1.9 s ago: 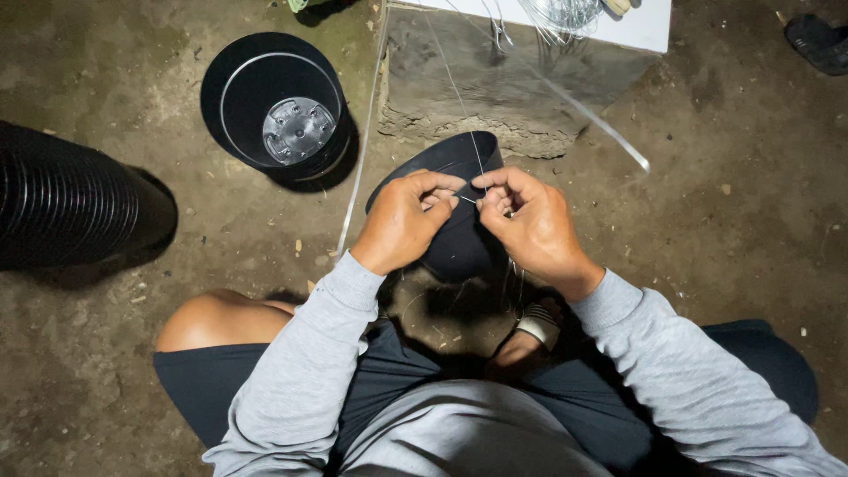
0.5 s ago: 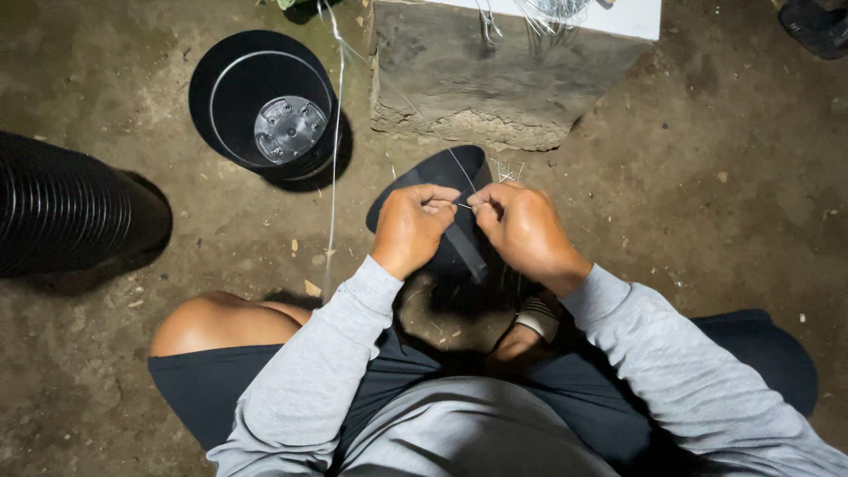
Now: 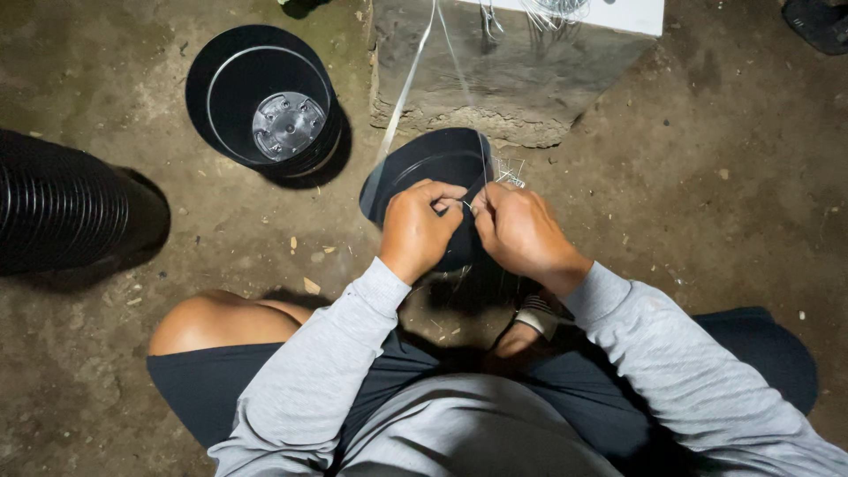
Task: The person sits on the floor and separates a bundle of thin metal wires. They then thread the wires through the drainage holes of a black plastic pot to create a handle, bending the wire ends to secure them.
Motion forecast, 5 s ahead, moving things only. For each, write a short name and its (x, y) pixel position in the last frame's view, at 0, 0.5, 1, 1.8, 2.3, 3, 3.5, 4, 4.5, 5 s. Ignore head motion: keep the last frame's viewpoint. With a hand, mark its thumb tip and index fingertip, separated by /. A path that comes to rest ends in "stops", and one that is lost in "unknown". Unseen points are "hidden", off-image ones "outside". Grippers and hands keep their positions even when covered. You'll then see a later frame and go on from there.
black plastic pot: (435, 192) (426, 185) (436, 201) (451, 201) (452, 188) (458, 186) (456, 191) (439, 184) (450, 228) (450, 238)
thin metal wire hanger: (448, 53) (424, 59) (350, 72) (342, 56) (383, 76) (328, 116) (335, 76) (352, 62) (404, 82) (424, 110)
left hand: (456, 206)/(459, 193) (465, 213)/(468, 201) (460, 200)/(462, 186) (466, 190)/(465, 190) (475, 206)/(475, 203) (481, 210)/(480, 206) (479, 210)/(473, 186) (463, 189)/(460, 188) (479, 206)/(480, 201) (474, 203)/(476, 198)
right hand: (481, 211)/(485, 207) (479, 213)/(485, 207) (473, 203)/(478, 198) (469, 214)/(478, 204) (477, 220)/(492, 208) (490, 217)/(496, 205) (487, 203)/(485, 204) (485, 212)/(481, 207) (477, 215)/(489, 209) (476, 227)/(481, 232)

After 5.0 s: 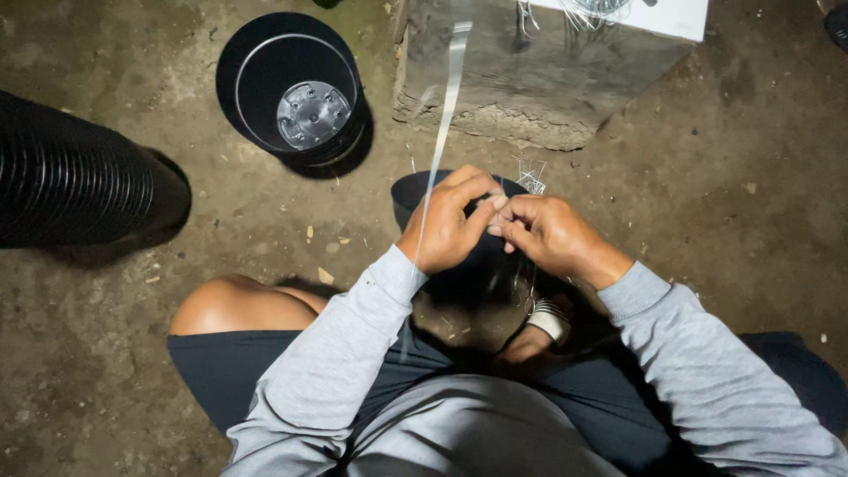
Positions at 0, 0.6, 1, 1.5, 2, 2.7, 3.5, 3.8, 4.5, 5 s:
black plastic pot: (466, 236) (518, 175) (517, 216) (522, 234) (428, 183) (491, 224) (486, 225) (483, 237) (474, 220) (471, 201)
thin metal wire hanger: (448, 106) (469, 64) (465, 58) (509, 80) (489, 69) (503, 64) (507, 70) (529, 81) (500, 85) (481, 76)
left hand: (493, 202)/(495, 198) (433, 194)/(472, 190) (428, 161)/(442, 189) (465, 201)/(482, 229) (485, 210)/(477, 215) (475, 207)/(484, 181) (474, 213)/(485, 199) (472, 216)/(478, 206) (492, 212)/(493, 212) (485, 195)/(487, 195)
right hand: (493, 227)/(497, 232) (561, 173)/(565, 172) (605, 153)/(598, 162) (589, 145)/(580, 154) (478, 207)/(473, 196) (534, 194)/(531, 183) (515, 200)/(514, 180) (503, 214)/(505, 208) (494, 225)/(507, 209) (496, 216)/(498, 200)

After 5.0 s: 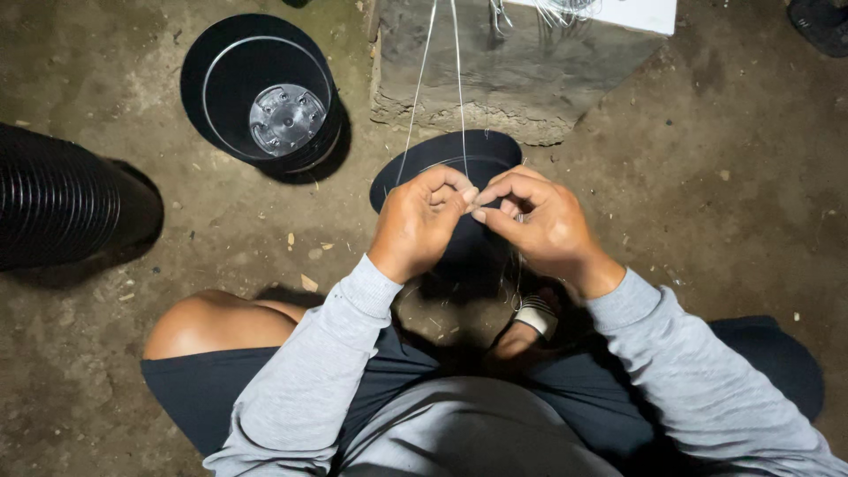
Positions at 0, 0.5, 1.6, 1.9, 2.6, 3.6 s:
black plastic pot: (453, 201) (447, 211) (454, 239) (464, 222) (450, 222) (386, 232)
thin metal wire hanger: (458, 73) (472, 74) (514, 75) (529, 93) (391, 139) (384, 194)
left hand: (467, 194)/(469, 194) (469, 197)/(465, 193) (472, 211)/(468, 204) (473, 194)/(459, 183) (413, 139)/(392, 149) (378, 190)/(382, 165)
right hand: (479, 215)/(480, 200) (487, 215)/(483, 213) (477, 239)/(476, 231) (461, 255)/(464, 241) (441, 291)/(446, 284) (465, 249)/(436, 203)

